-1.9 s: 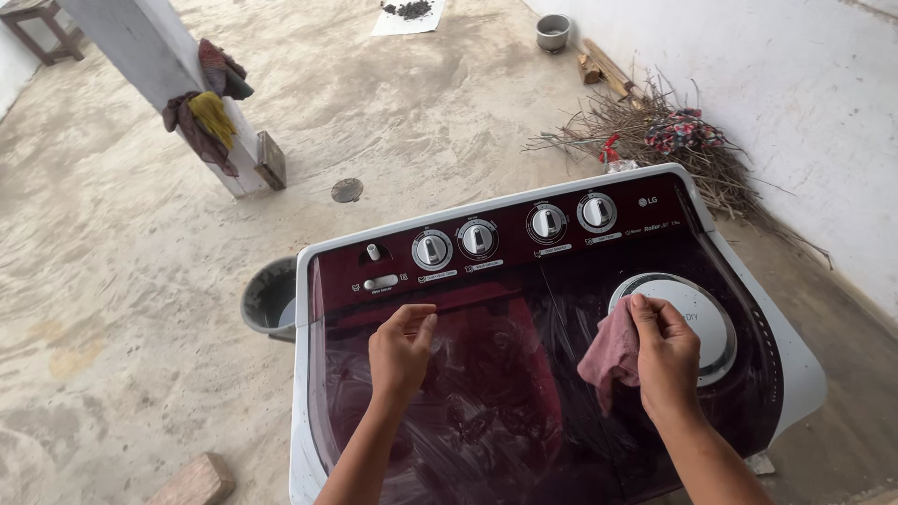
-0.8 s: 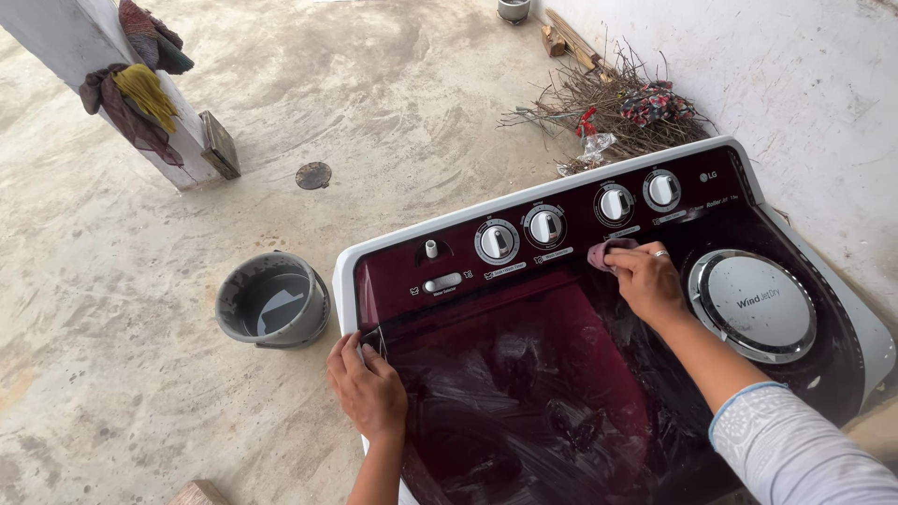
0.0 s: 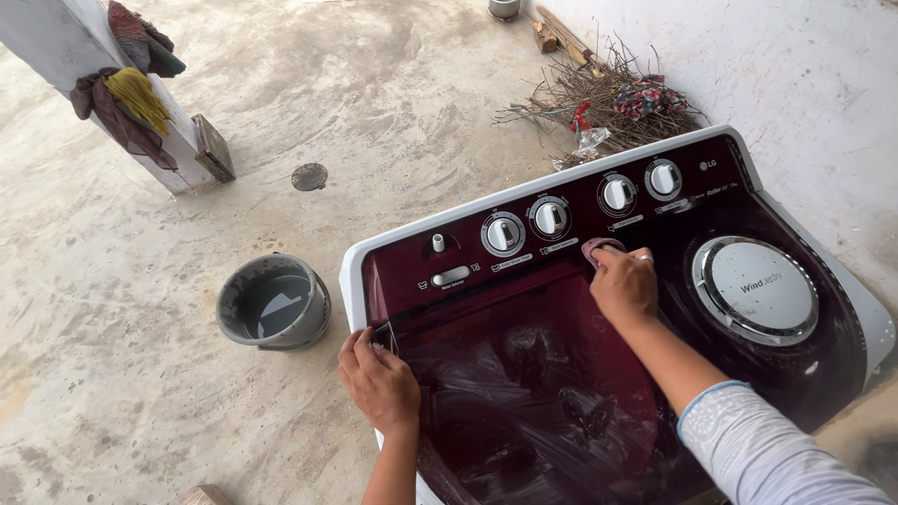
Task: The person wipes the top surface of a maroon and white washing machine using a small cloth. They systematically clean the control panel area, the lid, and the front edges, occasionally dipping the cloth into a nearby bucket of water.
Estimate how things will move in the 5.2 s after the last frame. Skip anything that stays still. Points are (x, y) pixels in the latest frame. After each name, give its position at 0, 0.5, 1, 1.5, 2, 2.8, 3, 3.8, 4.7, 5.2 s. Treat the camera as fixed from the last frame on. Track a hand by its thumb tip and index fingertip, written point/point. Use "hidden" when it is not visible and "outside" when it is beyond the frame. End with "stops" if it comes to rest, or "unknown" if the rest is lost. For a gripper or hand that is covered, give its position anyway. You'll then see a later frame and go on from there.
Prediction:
small pink cloth: (600, 250) (547, 271) (418, 326) (563, 264) (569, 263) (600, 266) (526, 307) (476, 366) (580, 326) (582, 346)
left hand: (375, 345)/(370, 331) (375, 345)/(368, 327) (382, 346)/(370, 326) (380, 351)/(373, 329) (378, 352)/(374, 330) (377, 351)/(375, 333) (378, 353)/(377, 334) (376, 355)/(375, 337) (378, 359)/(376, 335) (528, 344)/(516, 300)
right hand: (598, 258)/(591, 252) (554, 277)/(549, 268) (411, 350)/(398, 345) (570, 282)/(553, 273) (587, 272)/(565, 270) (588, 276)/(596, 261) (521, 330)/(521, 323) (503, 379)/(481, 370) (602, 338)/(583, 336) (617, 356)/(591, 353)

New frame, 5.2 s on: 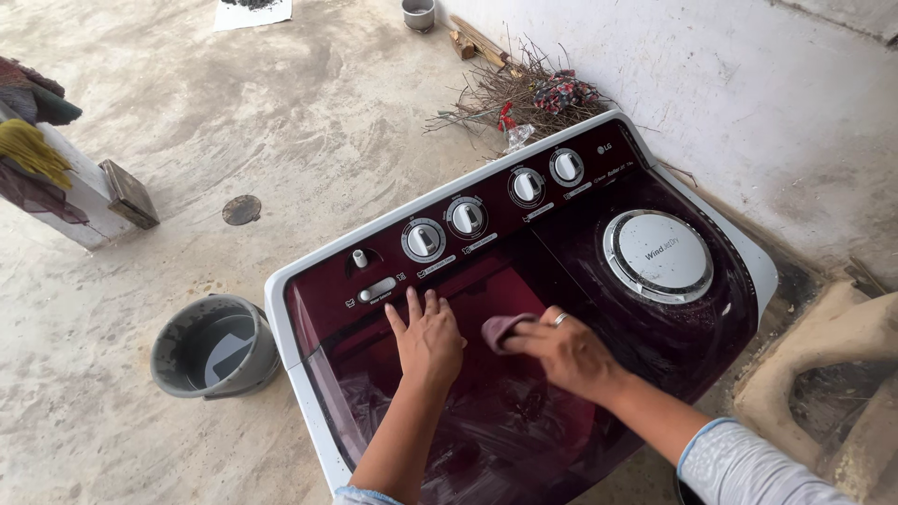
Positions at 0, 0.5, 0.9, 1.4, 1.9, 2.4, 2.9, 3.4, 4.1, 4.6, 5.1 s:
small pink cloth: (504, 331) (496, 328) (511, 292) (503, 297) (514, 289) (507, 289) (500, 266) (505, 294) (472, 285) (517, 259) (548, 254)
left hand: (456, 339)/(438, 298) (455, 355)/(444, 316) (454, 353)/(445, 320) (454, 345)/(448, 316) (455, 343)/(450, 317) (457, 349)/(452, 327) (462, 357)/(444, 316) (478, 352)/(451, 308) (480, 346)/(458, 316) (483, 342)/(450, 298) (482, 342)/(450, 296)
right hand: (536, 334)/(513, 335) (524, 334)/(502, 331) (531, 313)/(514, 293) (498, 324)/(503, 308) (507, 307)/(506, 301) (515, 300)/(506, 276) (517, 261)/(512, 253) (519, 287)/(499, 278) (469, 280)/(451, 271) (524, 258)/(510, 239) (560, 242)/(539, 230)

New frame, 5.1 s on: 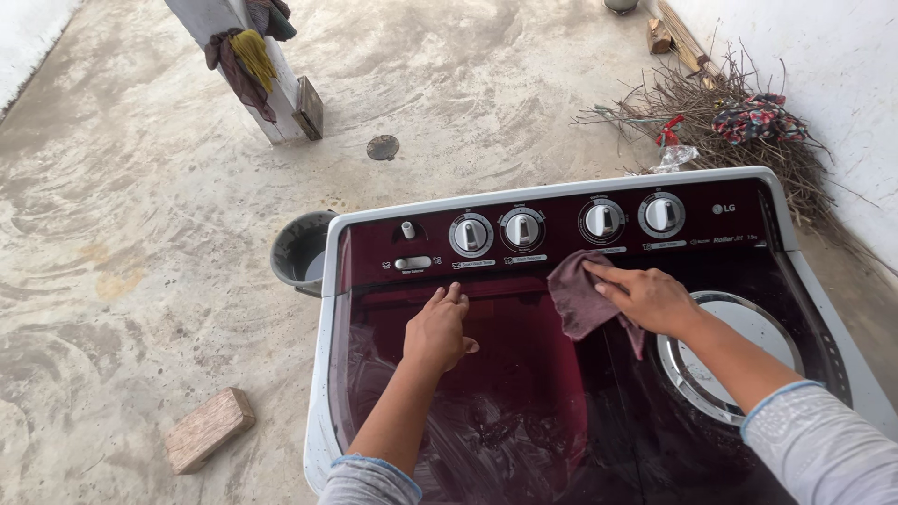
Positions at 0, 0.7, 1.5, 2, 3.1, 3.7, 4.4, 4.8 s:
small pink cloth: (582, 295) (474, 317) (491, 294) (480, 354) (406, 261) (433, 277) (461, 296) (372, 283)
left hand: (470, 351)/(462, 294) (430, 301)/(422, 305) (440, 258)/(438, 267) (550, 345)/(551, 334) (393, 254)/(404, 229) (442, 306)/(436, 282) (473, 323)/(477, 306) (362, 306)/(368, 288)
right hand: (599, 288)/(587, 266) (487, 285)/(467, 244) (545, 263)/(536, 241) (548, 313)/(548, 286) (525, 282)/(527, 277) (517, 292)/(519, 288) (518, 294)/(518, 287) (421, 305)/(434, 273)

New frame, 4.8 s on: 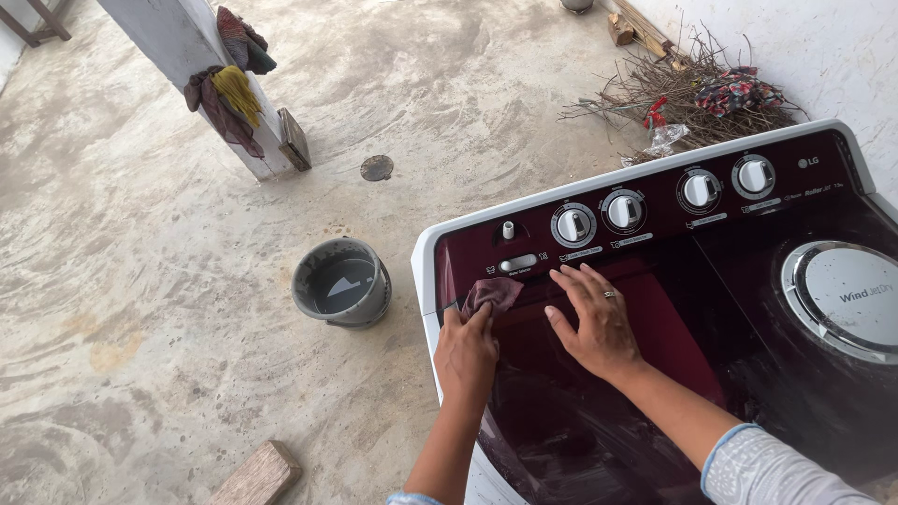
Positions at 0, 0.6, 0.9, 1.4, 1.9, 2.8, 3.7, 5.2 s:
small pink cloth: (491, 296) (459, 316) (445, 311) (450, 324) (428, 314) (439, 319) (460, 401) (455, 327)
left hand: (487, 322)/(486, 303) (452, 345)/(452, 328) (440, 345)/(437, 312) (446, 369)/(441, 331) (439, 358)/(424, 328) (440, 314)/(425, 313) (449, 376)/(444, 417) (436, 318)/(460, 319)
right hand: (552, 309)/(558, 274) (539, 321)/(545, 286) (541, 322)/(547, 285) (542, 320)/(548, 284) (543, 321)/(549, 287) (538, 322)/(544, 286) (541, 324)/(547, 287) (549, 312)/(555, 287)

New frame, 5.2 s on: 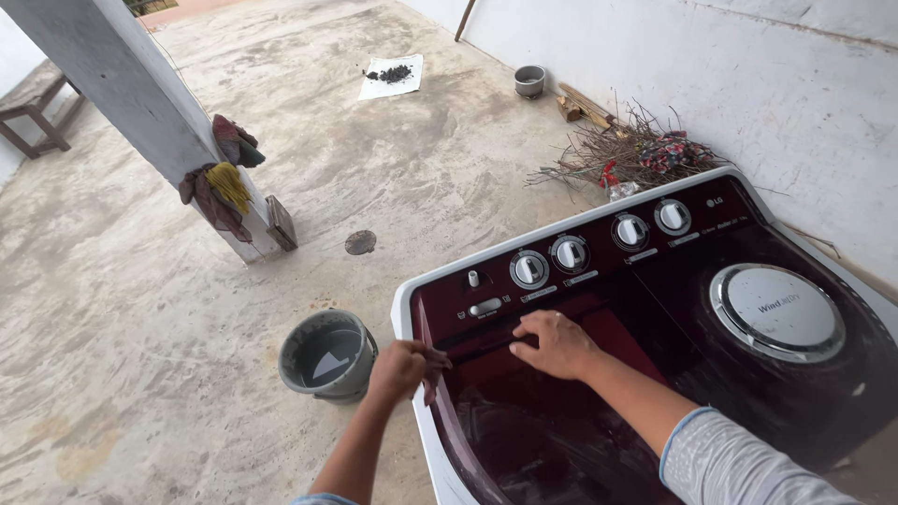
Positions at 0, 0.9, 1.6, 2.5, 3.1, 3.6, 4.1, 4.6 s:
small pink cloth: (432, 370) (476, 391) (426, 373) (417, 364) (470, 345) (579, 290) (495, 334) (524, 334)
left hand: (414, 363)/(436, 363) (459, 409)/(477, 384) (424, 409)/(415, 369) (424, 390)/(422, 366) (496, 348)/(497, 333) (592, 307)/(598, 292) (479, 360)/(489, 333) (526, 349)/(524, 328)
right hand: (514, 345)/(518, 323) (575, 362)/(569, 345) (573, 363)/(566, 345) (575, 368)/(568, 350) (575, 370)/(569, 350) (579, 367)/(580, 349) (580, 368)/(574, 350) (722, 338)/(724, 311)

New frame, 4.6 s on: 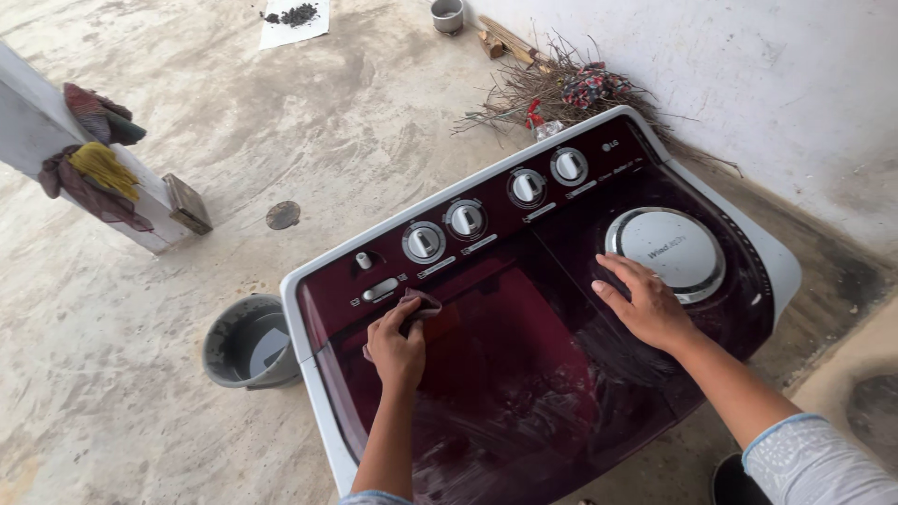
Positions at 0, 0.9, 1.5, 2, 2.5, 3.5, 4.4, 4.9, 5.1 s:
small pink cloth: (417, 307) (580, 300) (612, 337) (603, 281) (518, 282) (367, 400) (429, 375) (417, 339) (394, 404)
left hand: (420, 322)/(416, 301) (589, 309)/(600, 300) (586, 310)/(590, 300) (439, 306)/(422, 296) (347, 364)/(330, 351) (328, 374)/(320, 359) stops
right hand: (596, 287)/(600, 259) (621, 289)/(616, 243) (620, 305)/(616, 324) (595, 251)/(588, 247) (522, 309)/(524, 295) (389, 417)/(384, 408) (466, 374)/(457, 379) (435, 364)/(430, 358) (422, 413)/(418, 414)

